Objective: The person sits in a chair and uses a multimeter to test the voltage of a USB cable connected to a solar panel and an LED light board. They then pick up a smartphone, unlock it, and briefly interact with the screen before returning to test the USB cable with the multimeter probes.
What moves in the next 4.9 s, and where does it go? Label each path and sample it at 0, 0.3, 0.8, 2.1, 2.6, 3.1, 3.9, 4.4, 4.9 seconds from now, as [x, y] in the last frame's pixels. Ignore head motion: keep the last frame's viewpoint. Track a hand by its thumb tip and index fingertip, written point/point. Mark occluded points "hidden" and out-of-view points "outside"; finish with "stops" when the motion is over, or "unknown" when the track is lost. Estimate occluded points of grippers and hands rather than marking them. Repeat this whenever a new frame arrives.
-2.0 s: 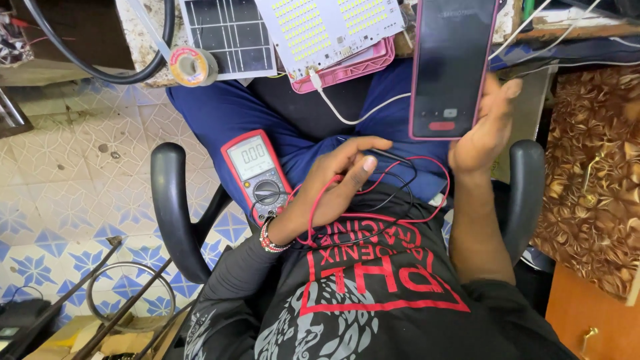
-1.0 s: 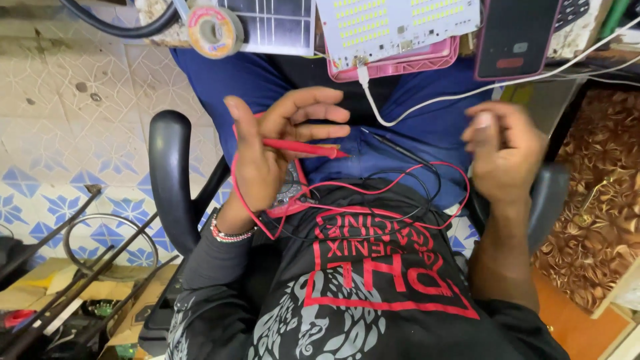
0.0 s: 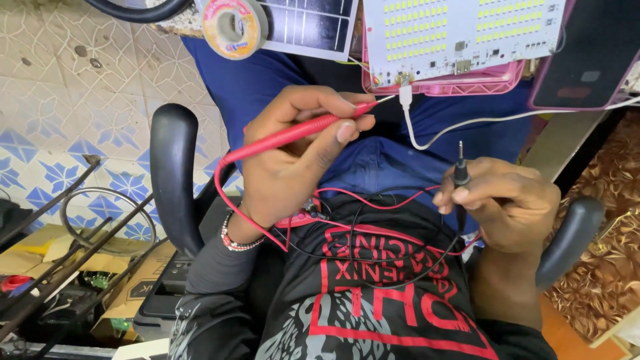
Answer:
red multimeter probe: [298, 131] [313, 111] [322, 99] [324, 105] [316, 82] [316, 80] [315, 90] stops
black multimeter probe: [461, 190] [495, 166] [483, 157] [488, 156] [491, 151] [493, 148] [491, 146] [495, 143] [496, 142]
left hand: [351, 125]/[350, 103] [364, 87]/[370, 68] [377, 77]/[384, 64] [379, 81]/[386, 71] [376, 67]/[382, 63] [366, 74]/[381, 63] [366, 86]/[378, 72] stops
right hand: [468, 196]/[457, 195] [457, 186]/[485, 151] [456, 134]/[473, 112] [454, 127]/[463, 108] [455, 125]/[462, 106] [458, 123]/[468, 109] [448, 121]/[461, 103] stops

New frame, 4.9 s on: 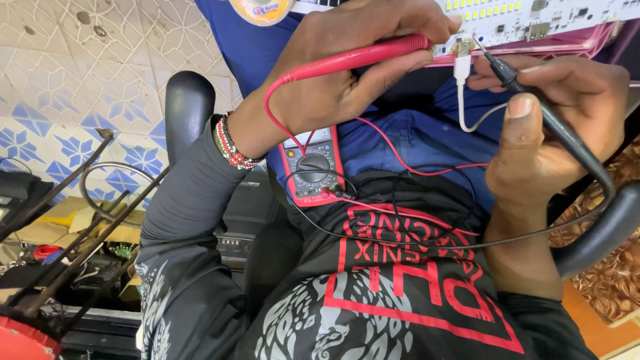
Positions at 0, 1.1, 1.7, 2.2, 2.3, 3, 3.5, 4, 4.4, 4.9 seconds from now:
red multimeter probe: [358, 58] [355, 55] [357, 54] [354, 53] [355, 53] [354, 53] [358, 72] [355, 65] [358, 70] [349, 78]
black multimeter probe: [550, 118] [550, 115] [552, 112] [551, 114] [551, 114] [552, 115] [549, 114] [549, 115] [552, 140] [490, 107]
white USB cable: [468, 129] [468, 129] [468, 129] [468, 129] [468, 129] [468, 129] [468, 129] [468, 129] [468, 129] [464, 72]
left hand: [423, 56]/[439, 36] [425, 59]/[434, 43] [421, 55]/[432, 41] [419, 52]/[432, 41] [421, 52]/[433, 41] [414, 52]/[437, 41] [426, 66]/[439, 51] [424, 63]/[436, 48] [423, 67]/[435, 47] [417, 57]/[446, 30]
right hand: [525, 91]/[539, 73] [520, 88]/[534, 72] [521, 87]/[538, 73] [522, 87]/[535, 70] [522, 87]/[536, 70] [524, 87]/[540, 71] [520, 89]/[536, 73] [521, 89]/[538, 73] [627, 169]/[555, 133] [461, 83]/[470, 82]

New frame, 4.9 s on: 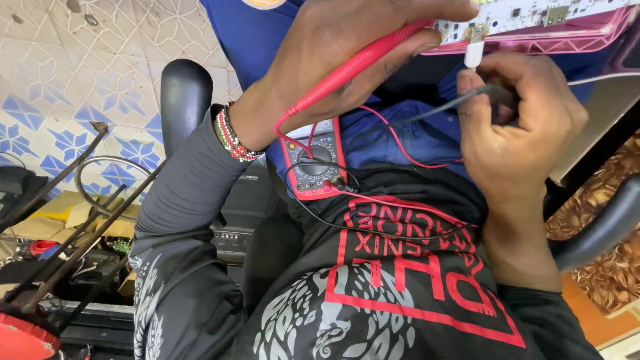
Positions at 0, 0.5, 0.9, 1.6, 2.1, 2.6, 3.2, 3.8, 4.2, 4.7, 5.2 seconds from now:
red multimeter probe: [358, 65] [362, 80] [360, 83] [362, 80] [360, 78] [360, 79] [360, 79] [363, 80] [365, 64] [368, 60] [364, 68]
black multimeter probe: [502, 96] [497, 102] [490, 99] [488, 100] [490, 101] [491, 98] [492, 92] [500, 87] [597, 118] [591, 84] [574, 86]
white USB cable: [473, 60] [473, 60] [472, 58] [473, 59] [474, 65] [474, 63] [474, 60] [478, 55] [482, 120] stops
white LED light board: [548, 12] [548, 12] [548, 12] [545, 9] [542, 8] [544, 8] [543, 9] [536, 7] [531, 9] stops
left hand: [430, 42]/[462, 12] [437, 49]/[455, 26] [427, 39]/[454, 35] [443, 51]/[452, 26] [440, 47]/[451, 26] [445, 51]/[448, 31] [444, 53]/[451, 33] [445, 52]/[454, 36] [448, 58]/outside [443, 48]/[454, 23] [440, 52]/[451, 42]
right hand: [472, 70]/[481, 70] [468, 68]/[476, 82] [470, 67]/[476, 82] [468, 69]/[478, 86] [471, 77]/[477, 86] [472, 78]/[472, 84] [473, 76]/[476, 85] [474, 68]/[476, 75] outside/[581, 98] outside/[594, 66] outside/[581, 64]

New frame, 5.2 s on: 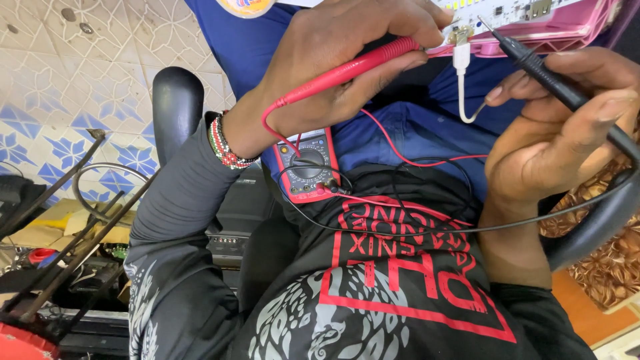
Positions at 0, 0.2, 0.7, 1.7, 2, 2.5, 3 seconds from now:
right hand: [617, 102]/[562, 64] [613, 98]/[558, 66] [611, 96]/[557, 66] [603, 99]/[554, 66] [599, 99]/[552, 71] [603, 103]/[550, 71] [606, 101]/[553, 70]

